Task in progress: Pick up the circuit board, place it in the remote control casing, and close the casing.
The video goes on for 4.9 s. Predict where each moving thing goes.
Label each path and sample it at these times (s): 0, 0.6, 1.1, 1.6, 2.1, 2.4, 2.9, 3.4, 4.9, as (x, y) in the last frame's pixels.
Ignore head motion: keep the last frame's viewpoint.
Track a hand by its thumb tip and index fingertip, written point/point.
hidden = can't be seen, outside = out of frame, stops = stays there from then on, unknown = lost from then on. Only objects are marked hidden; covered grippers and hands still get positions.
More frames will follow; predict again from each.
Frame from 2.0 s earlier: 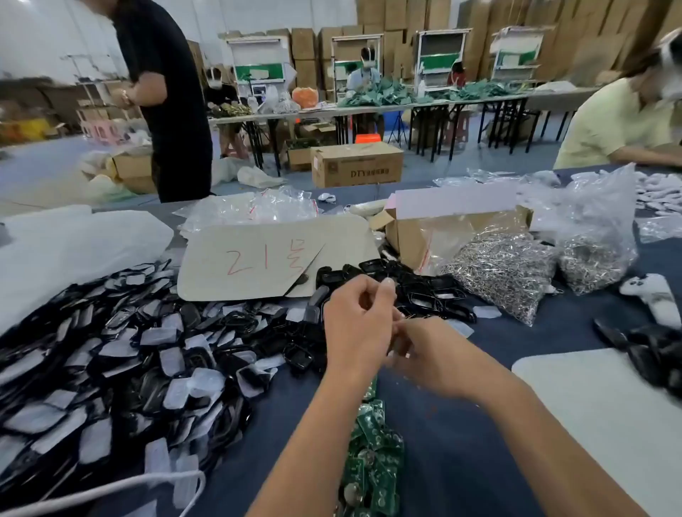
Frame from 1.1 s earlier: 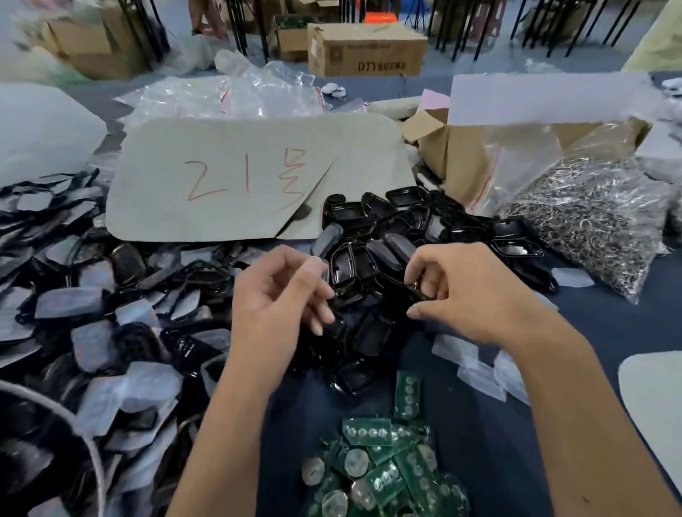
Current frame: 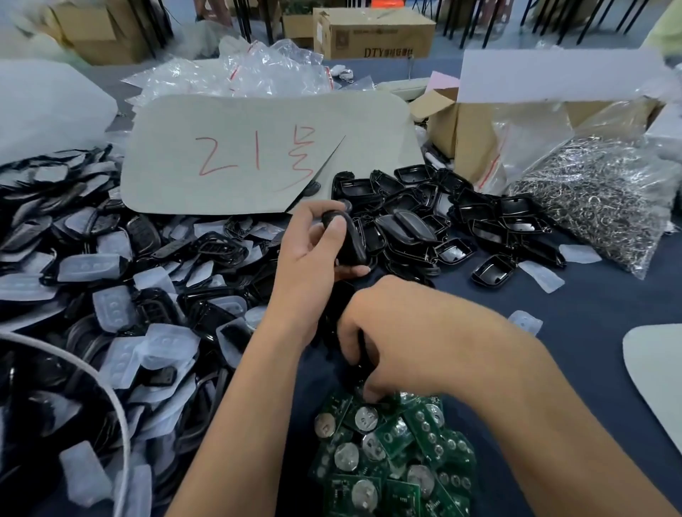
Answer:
black remote casing back half: (346, 237) (326, 228) (341, 245) (361, 248) (367, 244) (367, 250) (367, 250) (371, 254) (362, 246)
green circuit board: hidden hidden (386, 247) (389, 238) (387, 227) (382, 237) (377, 243) (373, 250) (362, 246)
left hand: (342, 220)/(348, 213) (351, 252)/(333, 211) (335, 237)/(354, 216) (357, 231)/(368, 222) (357, 244)/(365, 228) (349, 247)/(369, 231) (366, 245)/(368, 233) (361, 247)/(364, 236) (354, 249)/(357, 233)
right hand: (360, 393)/(355, 366) (364, 403)/(349, 383) (383, 237)/(385, 230) (398, 220)/(403, 226) (398, 222)/(403, 218) (388, 230)/(394, 229) (380, 234)/(389, 238) (371, 242)/(393, 247) (371, 247)/(371, 246)

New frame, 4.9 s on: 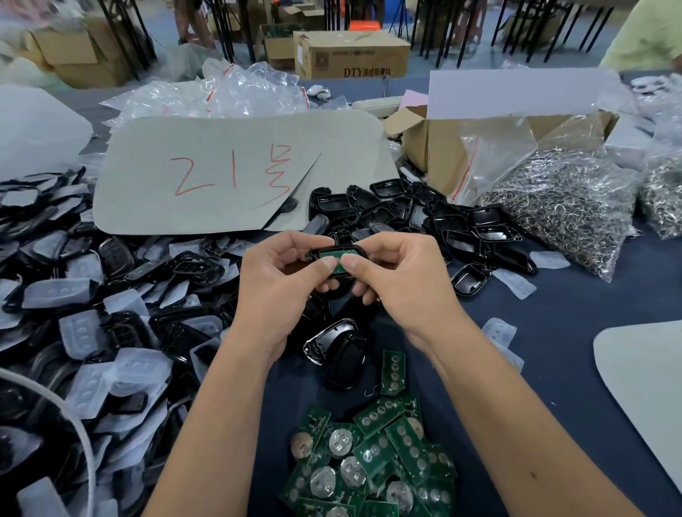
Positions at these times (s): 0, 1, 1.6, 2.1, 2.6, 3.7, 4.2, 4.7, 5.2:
black remote casing back half: (337, 260) (149, 241) (181, 236) (319, 256) (329, 284) (335, 295) (336, 293) (339, 295) (325, 248)
green circuit board: (337, 260) (158, 237) (192, 231) (324, 255) (338, 292) (338, 294) (339, 293) (346, 301) (328, 251)
black remote casing front half with button pad: hidden hidden hidden (399, 265) (399, 239) (346, 246) (346, 239) (382, 238) (367, 253)
translucent silicone button pad: hidden hidden (237, 259) (378, 243) (374, 245) hidden hidden hidden hidden
left hand: (329, 264)/(330, 248) (123, 235)/(118, 215) (161, 226)/(131, 210) (315, 235)/(312, 231) (340, 264)/(340, 257) (333, 244)/(339, 248) (342, 246)/(345, 258) (356, 286)/(338, 275) (325, 255)/(311, 242)
right hand: (346, 260)/(346, 259) (185, 287)/(178, 282) (260, 251)/(258, 250) (390, 244)/(395, 248) (404, 223)/(404, 229) (358, 248)/(361, 226) (335, 269)/(349, 220) (386, 237)/(379, 211) (375, 258)/(366, 222)

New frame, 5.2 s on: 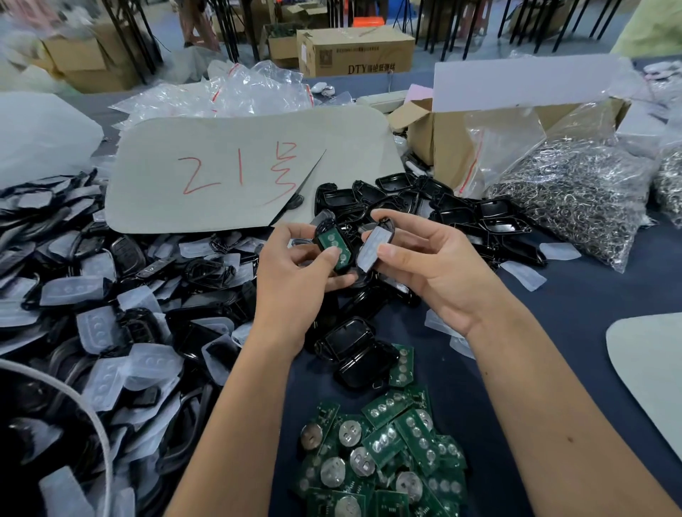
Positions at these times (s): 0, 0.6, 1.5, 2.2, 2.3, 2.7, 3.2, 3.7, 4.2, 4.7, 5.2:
black remote casing back half: (331, 243) (344, 245) (362, 253) (369, 256) (368, 255) (371, 261) (359, 272) (340, 255) (336, 256) (339, 256) (340, 248)
black remote casing front half with button pad: (374, 246) (371, 253) (371, 246) (374, 253) (373, 252) (375, 258) (361, 270) (338, 251) (335, 253) (338, 252) (340, 245)
left hand: (332, 250)/(318, 237) (348, 253)/(344, 247) (367, 268)/(378, 249) (366, 266)/(366, 252) (365, 268)/(361, 253) (359, 277)/(357, 262) (346, 286)/(346, 269) (356, 275)/(335, 253) (365, 282)/(345, 253) (363, 277)/(348, 252) (358, 266)/(348, 248)
right hand: (382, 251)/(372, 216) (370, 253)/(373, 222) (361, 247)/(371, 227) (378, 244)/(373, 236) (377, 243)/(373, 236) (370, 265)/(369, 246) (352, 280)/(355, 263) (358, 251)/(356, 248) (357, 246)/(370, 268) (357, 244)/(379, 273) (363, 276)/(360, 263)

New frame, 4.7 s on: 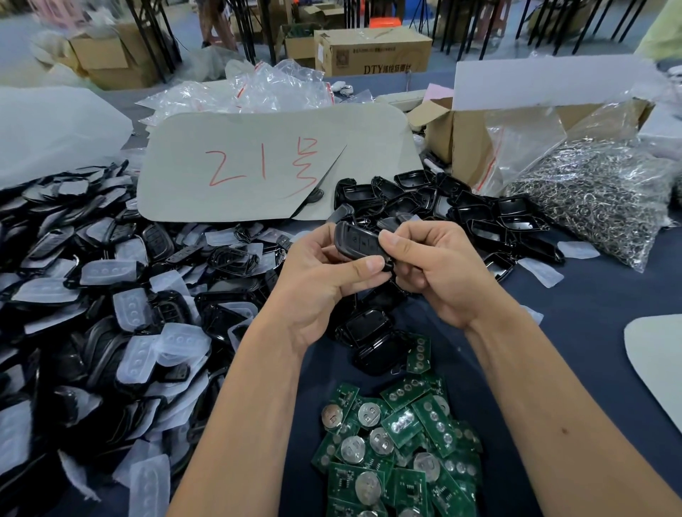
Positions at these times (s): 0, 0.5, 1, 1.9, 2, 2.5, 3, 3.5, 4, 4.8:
black remote casing back half: (362, 244) (363, 237) (380, 242) outside outside outside hidden hidden hidden hidden
black remote casing front half with button pad: (361, 241) (364, 233) (380, 239) outside outside outside hidden hidden hidden hidden
black remote casing back half: hidden hidden hidden hidden hidden (369, 280) (362, 257) (346, 244) (341, 249) (364, 253)
green circuit board: (418, 355) (418, 355) (418, 355) (418, 355) (418, 355) (418, 355) (418, 355) (407, 325) (385, 245) (375, 236)
left hand: (384, 266)/(370, 242) (379, 255)/(369, 239) (367, 248)/(365, 240) (420, 248)/(435, 238) (395, 256)/(409, 248) (384, 276)/(386, 267) (340, 252)/(354, 227) (340, 254)/(354, 226) (337, 239)/(354, 225) (345, 247)/(349, 243)
right hand: (379, 234)/(400, 263) (384, 265)/(380, 253) (398, 259)/(401, 259) (430, 180)/(433, 191) (427, 200)/(429, 210) (410, 298)/(413, 261) (385, 293)/(401, 271) (414, 327)/(427, 315) (387, 241)/(391, 249) (384, 235)/(389, 230)

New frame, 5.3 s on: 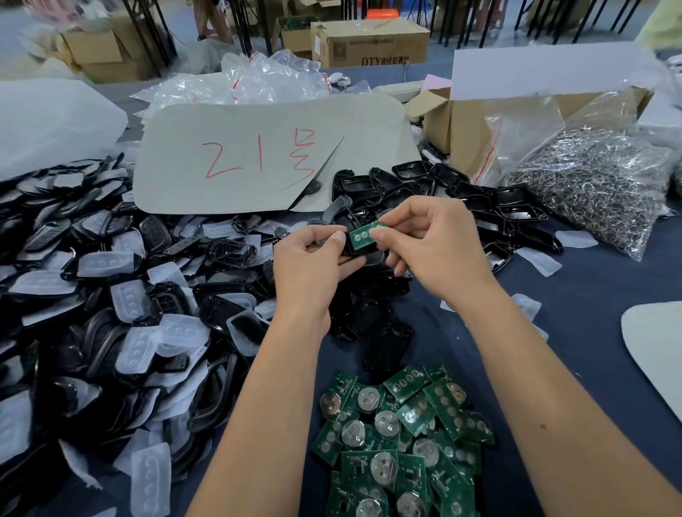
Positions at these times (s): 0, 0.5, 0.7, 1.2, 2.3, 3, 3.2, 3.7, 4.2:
black remote casing back half: (359, 243) (357, 240) (357, 241) (353, 245) (108, 263) (358, 304) (360, 311) (368, 313) hidden
green circuit board: (365, 236) (362, 238) (362, 239) (355, 244) (115, 264) (363, 306) (362, 312) (366, 320) hidden
black remote casing front half with button pad: hidden hidden hidden hidden (118, 355) (418, 258) (396, 285) (392, 277) (396, 268)
left hand: (339, 238)/(347, 236) (355, 244)/(347, 235) (356, 245)/(346, 236) (347, 245)/(339, 234) (105, 248)/(99, 243) (357, 290)/(357, 275) (352, 279)/(353, 266) (375, 283)/(366, 286) (381, 283)/(383, 271)
right hand: (375, 231)/(383, 232) (369, 234)/(380, 234) (369, 233)/(385, 234) (364, 248)/(369, 242) (155, 349)/(152, 361) (423, 249)/(421, 259) (402, 271)/(395, 263) (408, 259)/(412, 254) (414, 271)/(412, 255)

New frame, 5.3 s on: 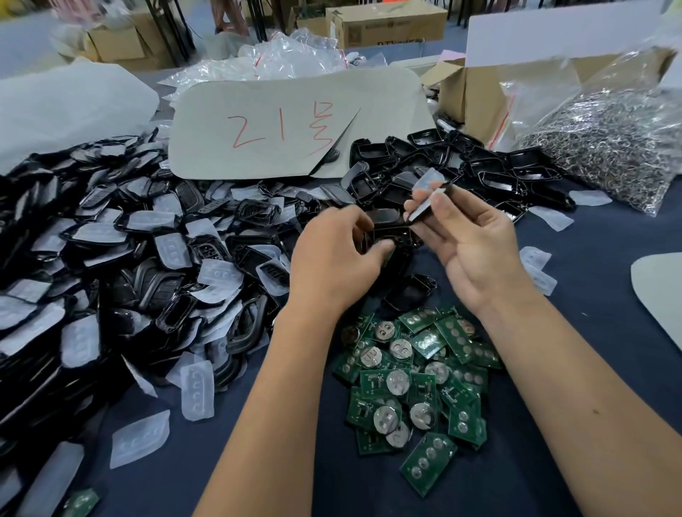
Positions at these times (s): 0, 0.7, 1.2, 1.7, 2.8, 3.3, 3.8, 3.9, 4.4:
black remote casing back half: (375, 247) (366, 224) (371, 224) (388, 212) (393, 216) (399, 223) (403, 234) stops
green circuit board: hidden (368, 225) (373, 224) (386, 211) hidden hidden hidden hidden hidden
black remote casing front half with button pad: (427, 204) (407, 221) (404, 225) (410, 217) (404, 222) (405, 219) (408, 229) stops
left hand: (393, 237)/(375, 231) (366, 225)/(373, 229) (373, 223)/(370, 243) (385, 209)/(388, 218) (396, 218)/(388, 223) (408, 241)/(402, 227) (392, 247)/(396, 234) (393, 247)/(397, 231) (389, 227)/(391, 229)
right hand: (435, 198)/(426, 189) (422, 213)/(403, 200) (416, 218)/(401, 205) (419, 211)/(410, 201) (412, 219)/(407, 207) (406, 215)/(407, 208) (405, 236)/(401, 218) (406, 236)/(406, 218) (410, 224)/(400, 207)

